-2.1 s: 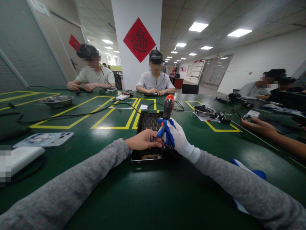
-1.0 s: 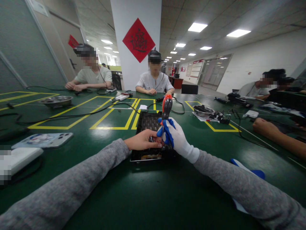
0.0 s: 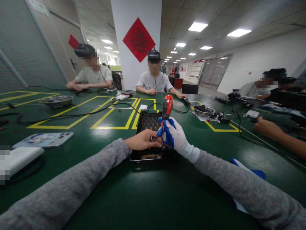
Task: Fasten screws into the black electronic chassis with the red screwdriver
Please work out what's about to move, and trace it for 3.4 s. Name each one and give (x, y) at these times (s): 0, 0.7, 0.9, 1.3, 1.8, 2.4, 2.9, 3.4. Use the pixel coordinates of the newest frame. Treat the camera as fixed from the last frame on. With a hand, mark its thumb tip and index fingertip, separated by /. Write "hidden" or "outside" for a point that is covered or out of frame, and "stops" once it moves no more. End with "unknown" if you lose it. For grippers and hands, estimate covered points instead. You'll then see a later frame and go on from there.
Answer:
red and black screwdriver: (166, 114) (166, 114) (166, 114) (166, 114) (166, 114) (166, 114) (166, 114) (144, 99)
left hand: (162, 147)/(160, 147) (162, 146)/(162, 147) (162, 147)/(161, 147) (162, 147)/(160, 147) (162, 147)/(160, 147) (162, 146)/(162, 147) (162, 146)/(163, 148) (148, 123)/(150, 125)
right hand: (167, 121)/(164, 124) (167, 121)/(163, 123) (167, 121)/(163, 123) (167, 120)/(164, 123) (167, 121)/(164, 123) (167, 121)/(163, 123) (167, 121)/(164, 123) (180, 106)/(175, 107)

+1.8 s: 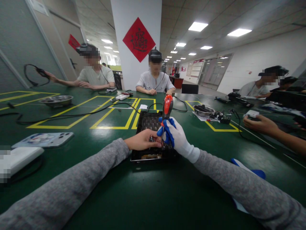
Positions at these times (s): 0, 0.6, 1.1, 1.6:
red and black screwdriver: (166, 114) (166, 114) (166, 114) (144, 99)
left hand: (162, 147)/(160, 147) (162, 146)/(162, 147) (162, 146)/(163, 148) (148, 122)/(150, 125)
right hand: (168, 121)/(164, 123) (167, 121)/(163, 123) (167, 120)/(164, 122) (180, 106)/(175, 106)

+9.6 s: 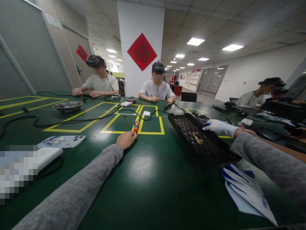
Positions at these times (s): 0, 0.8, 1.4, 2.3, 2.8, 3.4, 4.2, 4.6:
red and black screwdriver: (136, 127) (136, 125) (143, 115) (177, 122) (175, 132) hidden hidden (176, 135)
small tan circuit board: hidden (162, 143) (161, 143) (161, 143) (161, 143) (159, 140) (160, 139) (155, 143)
left hand: (138, 135)/(134, 140) (137, 133)/(135, 138) (143, 125)/(141, 132) (149, 132)/(148, 124) (145, 133)/(147, 126) (146, 134)/(149, 129) (155, 138)/(154, 139) (150, 134)/(152, 132)

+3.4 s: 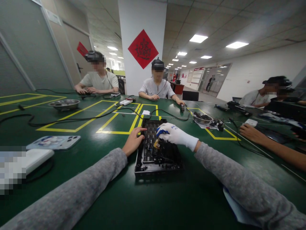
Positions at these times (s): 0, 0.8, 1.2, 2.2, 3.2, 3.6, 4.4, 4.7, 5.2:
small tan circuit board: (157, 143) (158, 143) (152, 147) (150, 166) stops
left hand: (143, 136)/(147, 130) (152, 140)/(151, 142) (148, 136)/(150, 134) (143, 135)/(145, 128) stops
right hand: (160, 137)/(158, 137) (160, 148)/(158, 136) (158, 148)/(156, 146) (157, 166)/(156, 164) stops

